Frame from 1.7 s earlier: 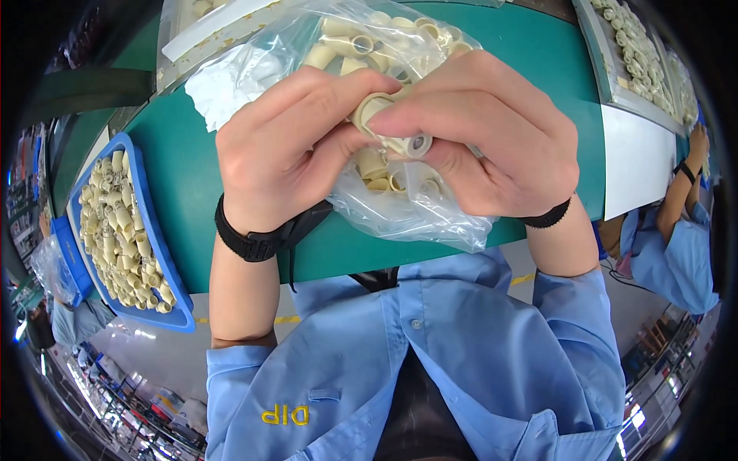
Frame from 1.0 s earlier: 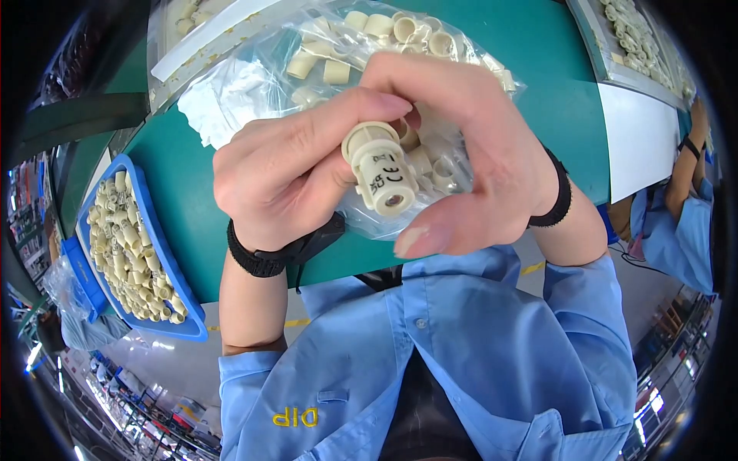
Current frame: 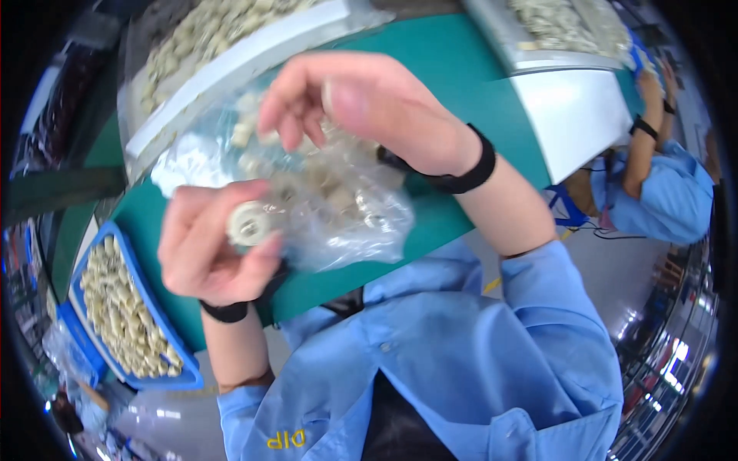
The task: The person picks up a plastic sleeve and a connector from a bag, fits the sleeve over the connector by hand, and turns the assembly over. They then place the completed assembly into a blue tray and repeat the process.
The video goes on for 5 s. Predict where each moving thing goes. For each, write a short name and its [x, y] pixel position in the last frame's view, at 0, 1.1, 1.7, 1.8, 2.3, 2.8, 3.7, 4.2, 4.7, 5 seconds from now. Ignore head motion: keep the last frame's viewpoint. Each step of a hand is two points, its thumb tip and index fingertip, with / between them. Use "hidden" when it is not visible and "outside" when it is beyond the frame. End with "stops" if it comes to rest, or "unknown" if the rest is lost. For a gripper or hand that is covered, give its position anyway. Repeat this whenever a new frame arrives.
cream plastic sleeve: hidden hidden hidden hidden hidden [246, 211] [260, 200] [250, 188] [258, 178] [266, 172]
cream plastic connector: hidden hidden hidden hidden [297, 93] [309, 102] [298, 187] [268, 197] [271, 188] [278, 184]
left hand: [279, 226]/[249, 179] [135, 292]/[122, 284] [260, 155]/[265, 142] [270, 149]/[276, 134] [272, 152]/[265, 127] [274, 198]/[257, 184] [289, 198]/[251, 169] [270, 183]/[243, 156] [264, 180]/[248, 148] [256, 177]/[252, 143]
right hand: [317, 156]/[285, 139] [527, 12]/[521, 2] outside outside [300, 90]/[291, 77] [318, 93]/[309, 83] [326, 206]/[296, 161] [300, 197]/[267, 196] [303, 183]/[277, 184] [307, 177]/[272, 171]

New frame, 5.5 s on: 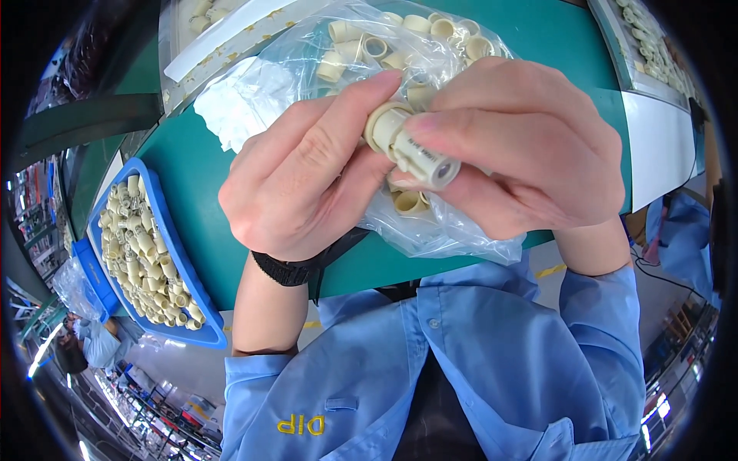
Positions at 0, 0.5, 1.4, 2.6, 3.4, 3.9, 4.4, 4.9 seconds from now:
cream plastic sleeve: [384, 124] [395, 149] [399, 142] [163, 267] hidden hidden hidden hidden
cream plastic connector: [415, 150] [415, 178] [414, 172] [157, 251] hidden hidden hidden hidden
cream plastic connector: hidden hidden hidden hidden hidden outside [485, 8] [402, 78]
left hand: [372, 128]/[374, 70] [391, 155]/[389, 96] [385, 149]/[406, 97] [181, 268]/[148, 246] [95, 257]/[97, 255] [355, 93]/[356, 80] [342, 85]/[332, 53] [385, 112]/[331, 70]
right hand: [445, 155]/[430, 122] [417, 253]/[401, 129] [418, 231]/[395, 142] unknown

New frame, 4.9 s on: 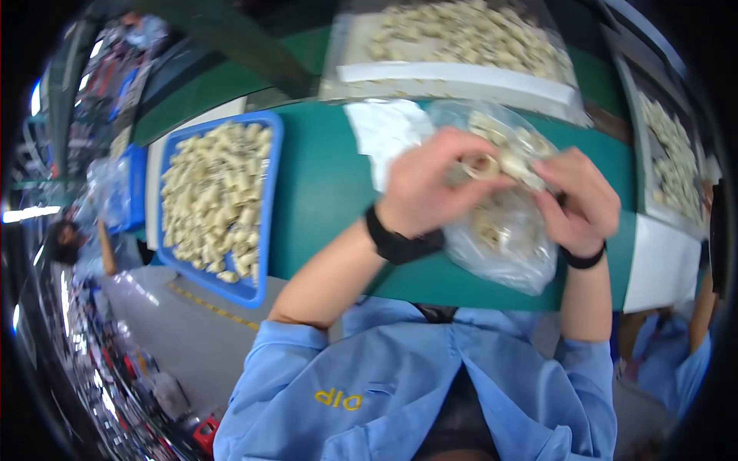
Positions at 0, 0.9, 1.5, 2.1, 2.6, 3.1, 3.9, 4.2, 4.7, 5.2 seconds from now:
cream plastic sleeve: [480, 165] [482, 169] [491, 179] [494, 181] [497, 181] [504, 202] [503, 213] [509, 219] [382, 256] [182, 176]
cream plastic connector: [520, 171] [512, 193] [511, 194] [512, 200] [517, 200] [508, 224] [508, 228] [522, 236] [389, 253] hidden
left hand: [502, 184]/[493, 150] [476, 174]/[498, 154] [484, 182]/[513, 161] [487, 182]/[512, 161] [487, 182]/[510, 160] [485, 198]/[512, 172] [495, 217]/[522, 193] [504, 227]/[530, 201] [406, 250]/[400, 222] [183, 167]/[180, 172]
right hand: [536, 183]/[541, 164] [511, 212]/[527, 191] [513, 211]/[523, 197] [500, 207]/[521, 193] [503, 220]/[528, 196] [508, 260]/[499, 192] [511, 253]/[499, 207] [529, 261]/[502, 212] [639, 144]/[615, 120] [652, 160]/[654, 157]

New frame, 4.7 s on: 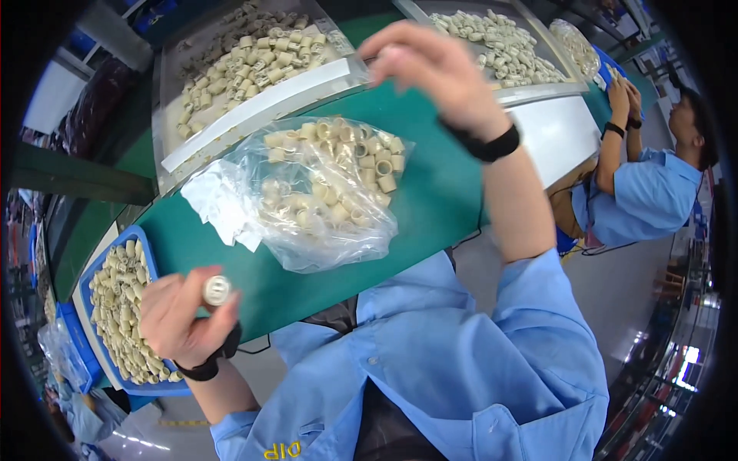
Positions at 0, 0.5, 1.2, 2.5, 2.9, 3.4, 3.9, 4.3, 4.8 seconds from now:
cream plastic sleeve: [214, 293] [102, 308] hidden hidden hidden hidden hidden hidden hidden
cream plastic sleeve: hidden hidden hidden [290, 173] [297, 177] [283, 184] [285, 182] [285, 181] [282, 188]
cream plastic connector: hidden hidden [325, 115] [302, 178] [308, 182] [294, 187] [291, 187] [292, 188] [290, 194]
left hand: [233, 279]/[209, 262] [99, 301]/[100, 306] [299, 180]/[301, 171] [294, 187]/[286, 162] [287, 196]/[290, 166] [274, 194]/[279, 162] [279, 191]/[278, 159] [277, 189]/[276, 160] [282, 196]/[279, 163]
right hand: [388, 54]/[364, 55] [487, 61]/[488, 58] [326, 105]/[324, 104] [317, 183]/[303, 175] [322, 190]/[312, 179] [314, 191]/[298, 191] [306, 191]/[292, 182] [301, 199]/[293, 181] [299, 207]/[294, 183]

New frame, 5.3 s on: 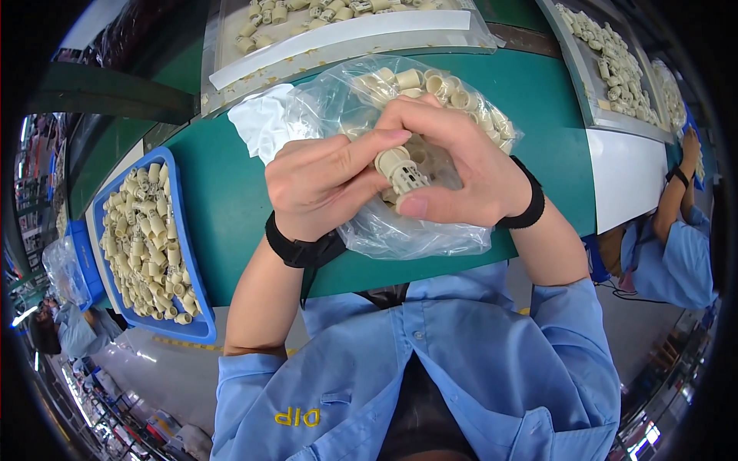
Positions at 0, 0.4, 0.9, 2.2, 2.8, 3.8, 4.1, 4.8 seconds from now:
cream plastic sleeve: [392, 161] [398, 159] [403, 181] hidden hidden hidden hidden hidden
cream plastic connector: [407, 181] [405, 169] [437, 191] hidden hidden hidden hidden hidden
cream plastic sleeve: hidden hidden hidden hidden hidden [360, 143] [384, 136] [371, 130]
cream plastic connector: hidden hidden hidden outside [437, 101] [422, 134] [408, 136] [390, 142]
left hand: [363, 168]/[393, 132] [368, 164]/[392, 128] [417, 193]/[425, 152] [334, 187]/[334, 179] [384, 135]/[386, 93] [387, 161]/[367, 119] [381, 144]/[395, 108] [376, 140]/[383, 105]
right hand: [404, 226]/[385, 151] [403, 198]/[380, 154] [456, 228]/[390, 180] [529, 16]/outside [431, 125]/[436, 85] [429, 155]/[434, 116] [417, 151]/[412, 117] [409, 164]/[401, 153]

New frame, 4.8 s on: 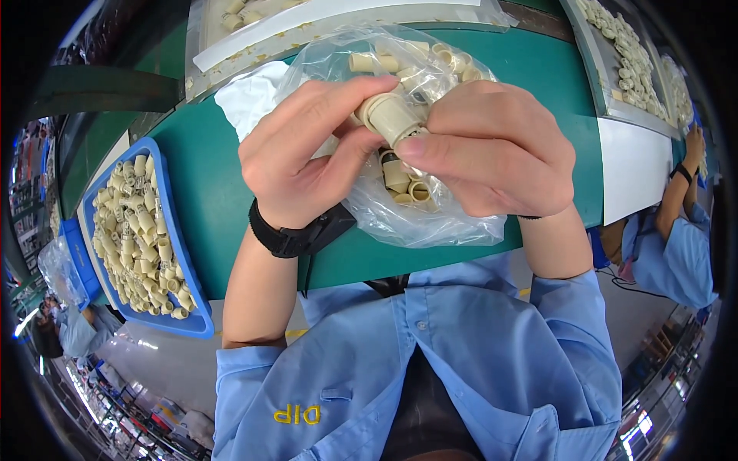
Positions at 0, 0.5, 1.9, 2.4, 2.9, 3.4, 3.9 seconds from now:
cream plastic sleeve: [375, 111] [380, 109] [399, 128] [406, 134] [335, 198] hidden hidden
cream plastic connector: [399, 126] [406, 132] [408, 149] [421, 153] [350, 190] hidden hidden
left hand: [380, 121]/[390, 83] [374, 113]/[388, 76] [381, 135]/[412, 93] [395, 138]/[418, 96] [355, 183]/[367, 142] [107, 237]/[101, 243] [97, 225]/[96, 226]
right hand: [419, 151]/[415, 141] [419, 146]/[416, 121] [410, 187]/[385, 130] [423, 180]/[394, 129] [486, 112]/[411, 87] [617, 64]/[621, 59] [616, 59]/[618, 54]

